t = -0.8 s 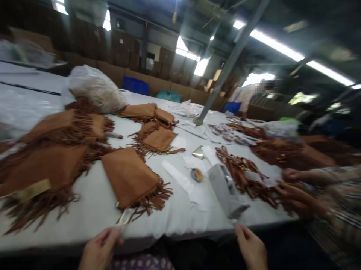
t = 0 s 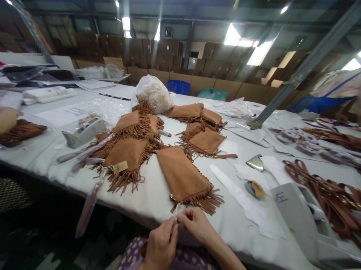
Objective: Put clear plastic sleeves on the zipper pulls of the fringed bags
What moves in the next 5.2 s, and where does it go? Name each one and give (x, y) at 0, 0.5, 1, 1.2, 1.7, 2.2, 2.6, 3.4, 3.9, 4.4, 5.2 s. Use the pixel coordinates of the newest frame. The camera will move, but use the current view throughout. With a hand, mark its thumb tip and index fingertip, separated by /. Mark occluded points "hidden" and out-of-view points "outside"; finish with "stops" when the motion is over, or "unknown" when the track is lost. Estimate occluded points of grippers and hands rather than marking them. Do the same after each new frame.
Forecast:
brown wrist strap in clear plastic sleeve: (174, 229) (176, 226) (174, 223) (171, 243) (169, 244) (184, 250) (188, 244) (180, 243) (184, 230) (192, 227) hidden
left hand: (175, 226)/(177, 218) (176, 225)/(178, 217) (180, 215)/(177, 206) (182, 212)/(181, 220) (184, 215)/(182, 222) (189, 218)/(184, 226) (178, 205)/(176, 209) (175, 193)/(174, 196) (193, 205)/(195, 203) (194, 209)/(195, 211) (201, 208)/(202, 204)
right hand: (178, 215)/(180, 225) (178, 212)/(185, 224) (179, 209)/(186, 222) (179, 211)/(185, 226) (183, 215)/(190, 229) (187, 213)/(182, 212) (193, 209)/(191, 210) (186, 220)/(184, 223) (191, 206)/(187, 199) (200, 206)/(195, 204) (263, 194)/(262, 198)

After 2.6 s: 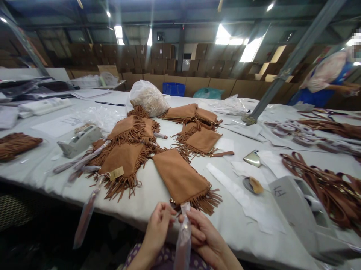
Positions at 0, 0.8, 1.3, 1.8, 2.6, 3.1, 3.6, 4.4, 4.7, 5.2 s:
brown wrist strap in clear plastic sleeve: (183, 246) (176, 246) (177, 231) (184, 227) hidden hidden hidden (185, 237) stops
small translucent zipper-pull sleeve: hidden hidden hidden hidden hidden hidden hidden (276, 216) (256, 215) (220, 198)
left hand: (173, 207)/(172, 211) (170, 195)/(169, 198) (188, 205)/(191, 203) (190, 210)/(193, 211) (198, 208)/(199, 204) (197, 209)/(199, 204) unknown
right hand: (187, 209)/(186, 211) (182, 221)/(181, 225) (187, 206)/(183, 200) (196, 206)/(191, 204) (259, 189)/(260, 193) (251, 186)/(254, 183) (275, 214)/(274, 214) (278, 218)/(273, 216) (251, 205)/(259, 220) (216, 198)/(218, 211)

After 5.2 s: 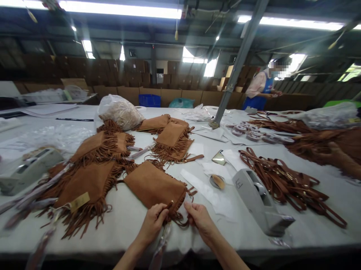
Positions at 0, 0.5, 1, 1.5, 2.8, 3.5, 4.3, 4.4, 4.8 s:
small translucent zipper-pull sleeve: (188, 201) (176, 208) (175, 207) (179, 200) (172, 201) (164, 214) (146, 234) stops
left hand: (167, 209)/(169, 214) (168, 204)/(170, 210) (171, 207)/(168, 213) (166, 205)/(167, 211) (163, 217)/(164, 213) (156, 213)/(158, 216) (153, 214)/(153, 233) (154, 213)/(154, 232) (157, 213)/(155, 225)
right hand: (184, 201)/(188, 214) (176, 205)/(178, 216) (172, 204)/(176, 218) (176, 200)/(177, 209) (168, 203)/(167, 207) (161, 216)/(159, 217) (162, 219)/(155, 217) (162, 219)/(156, 214) (163, 222)/(158, 214)

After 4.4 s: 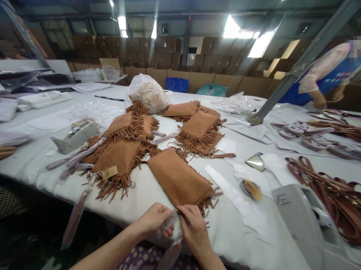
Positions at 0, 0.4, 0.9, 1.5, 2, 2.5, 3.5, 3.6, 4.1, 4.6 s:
small translucent zipper-pull sleeve: (168, 223) (166, 221) (164, 211) (164, 207) (162, 214) (160, 217) (163, 221) (163, 221) (168, 221) (163, 233)
left hand: (177, 207)/(174, 224) (178, 207)/(175, 217) (173, 211)/(168, 201) (165, 216)/(167, 199) (166, 223)/(165, 218) (164, 220)/(162, 226) (168, 216)/(166, 221) (168, 215)/(167, 221) (170, 225)/(167, 232) (169, 226)/(169, 235)
right hand: (183, 214)/(177, 207) (183, 217)/(179, 208) (174, 213)/(173, 205) (169, 215)/(163, 206) (169, 214)/(167, 217) (169, 215)/(165, 218) (177, 227)/(170, 216) (179, 222)/(178, 210) (171, 208)/(176, 203) (166, 215)/(175, 202)

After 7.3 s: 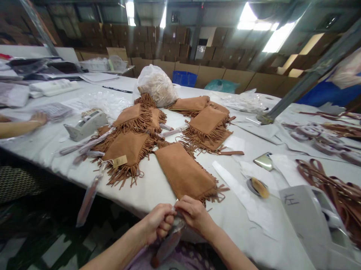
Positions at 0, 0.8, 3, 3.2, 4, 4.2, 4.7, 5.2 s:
left hand: (179, 206)/(172, 212) (178, 205)/(174, 215) (178, 209)/(173, 221) (178, 210)/(175, 219) (173, 211)/(176, 221) (172, 210)/(175, 221) (171, 210)/(173, 204) (174, 203)/(170, 209)
right hand: (179, 207)/(173, 210) (175, 204)/(177, 194) unknown

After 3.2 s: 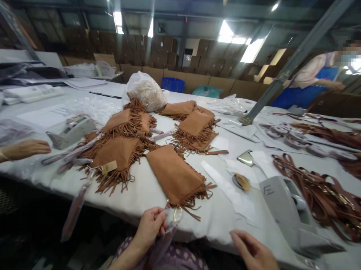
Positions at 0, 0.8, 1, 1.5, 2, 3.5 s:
left hand: (168, 209)/(166, 218) (164, 210)/(168, 220) (163, 209)/(166, 220) (162, 209)/(165, 203) (165, 202)/(161, 209) (167, 204)/(169, 202)
right hand: (234, 237)/(231, 237) (165, 204)/(170, 219) (164, 204)/(169, 219) (164, 202)/(168, 214) (168, 204)/(169, 214) (180, 190)/(178, 185)

